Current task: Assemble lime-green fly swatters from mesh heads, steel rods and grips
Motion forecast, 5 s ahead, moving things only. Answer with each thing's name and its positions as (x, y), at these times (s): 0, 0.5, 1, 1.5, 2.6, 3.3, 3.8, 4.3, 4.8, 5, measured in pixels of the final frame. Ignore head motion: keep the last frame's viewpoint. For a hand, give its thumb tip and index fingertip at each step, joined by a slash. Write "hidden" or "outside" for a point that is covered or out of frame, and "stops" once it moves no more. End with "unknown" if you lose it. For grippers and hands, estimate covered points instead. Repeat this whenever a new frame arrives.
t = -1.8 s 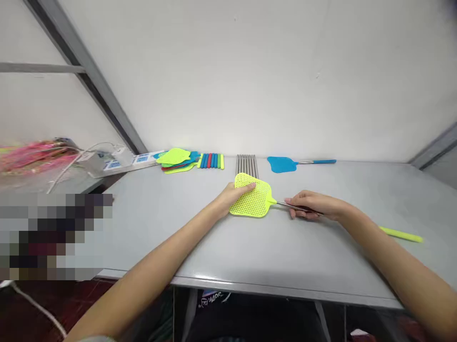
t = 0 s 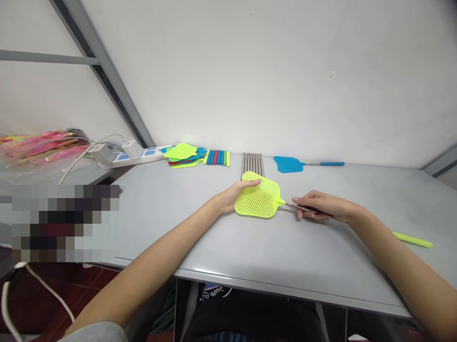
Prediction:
left hand: (261, 181)/(271, 187) (261, 182)/(271, 188) (260, 181)/(271, 187) (263, 188)/(273, 190) (263, 195)/(272, 191) stops
right hand: (295, 200)/(300, 220) (294, 200)/(299, 220) (295, 200)/(300, 221) (294, 201)/(299, 221) (314, 216)/(308, 217) (316, 206)/(309, 208) stops

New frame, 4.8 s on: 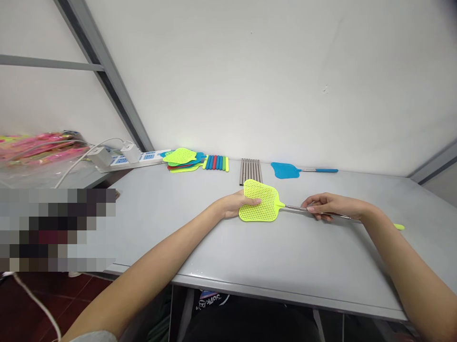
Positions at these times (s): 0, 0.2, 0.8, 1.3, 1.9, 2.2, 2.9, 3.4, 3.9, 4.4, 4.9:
lime-green telescopic fly swatter: (263, 202) (263, 202) (263, 202) (264, 202) (264, 203) (264, 204) (264, 203) (264, 189) (262, 190) (266, 197) (267, 198)
left hand: (264, 202)/(271, 196) (263, 203)/(271, 196) (263, 204)/(271, 197) (265, 204)/(272, 197) (265, 205)/(272, 197) (265, 212)/(274, 200) (264, 210)/(275, 200) (247, 173)/(252, 169) (260, 176)/(266, 183) (265, 188)/(274, 190) (267, 190)/(277, 191)
right hand: (311, 210)/(304, 212) (311, 210)/(304, 212) (310, 210)/(304, 212) (311, 210)/(304, 213) (311, 211)/(304, 215) (310, 211)/(304, 215) (310, 211)/(313, 222) (307, 205)/(317, 208) stops

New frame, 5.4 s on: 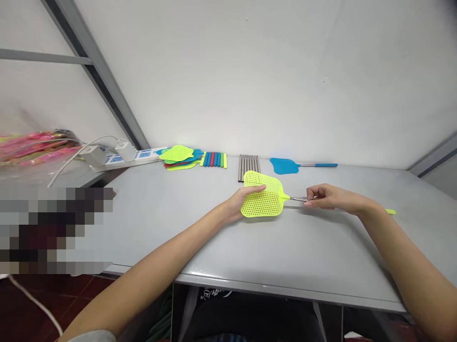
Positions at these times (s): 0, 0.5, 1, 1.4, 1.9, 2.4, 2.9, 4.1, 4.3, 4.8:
lime-green telescopic fly swatter: (266, 196) (267, 197) (266, 198) (266, 200) (265, 202) (265, 202) (266, 204) (268, 205) stops
left hand: (266, 187)/(276, 190) (265, 190)/(275, 193) (265, 192)/(274, 195) (266, 197)/(274, 196) (268, 200)/(272, 196) (269, 201)/(273, 196) (270, 202)/(274, 197) (272, 204)/(277, 199) stops
right hand: (306, 206)/(317, 207) (306, 205)/(318, 206) (306, 206)/(318, 208) (306, 207)/(313, 217) (302, 211)/(308, 221) (301, 213)/(307, 222) (299, 213)/(306, 223) (294, 214)/(303, 224) stops

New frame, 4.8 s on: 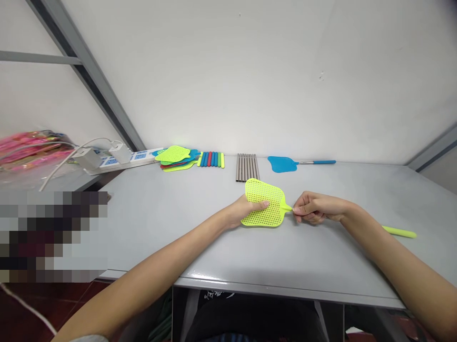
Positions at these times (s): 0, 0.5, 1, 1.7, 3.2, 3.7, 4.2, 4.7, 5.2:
left hand: (273, 204)/(278, 199) (273, 201)/(278, 198) (270, 195)/(278, 196) (266, 190)/(277, 193) stops

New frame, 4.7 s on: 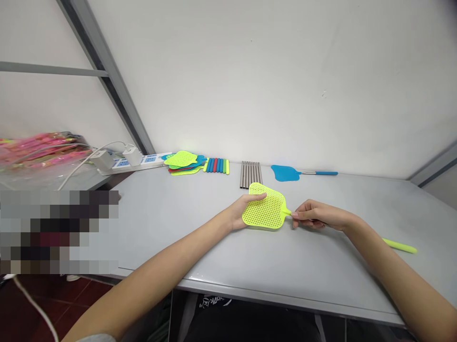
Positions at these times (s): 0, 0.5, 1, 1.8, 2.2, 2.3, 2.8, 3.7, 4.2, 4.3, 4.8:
left hand: (266, 196)/(278, 200) (267, 197)/(278, 200) (269, 198)/(278, 201) (269, 198)/(277, 201) (268, 197)/(277, 201) (268, 197)/(276, 200) (267, 196)/(276, 199) (265, 194)/(273, 197) (261, 188)/(271, 196) (259, 186)/(270, 196) (254, 182)/(269, 194)

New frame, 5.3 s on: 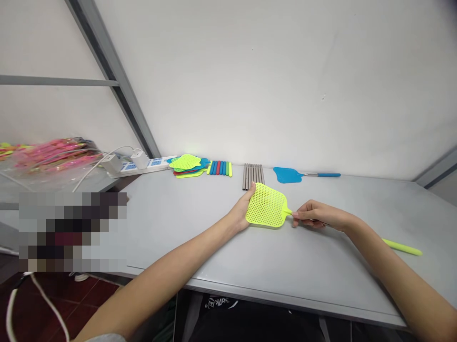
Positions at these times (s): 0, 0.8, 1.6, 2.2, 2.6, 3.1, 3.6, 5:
left hand: (256, 183)/(271, 193) (255, 183)/(266, 192) (255, 183)/(266, 192) (254, 182)/(264, 191) (254, 182)/(265, 192) (254, 182)/(266, 192) (255, 183)/(266, 193) (257, 187)/(264, 198)

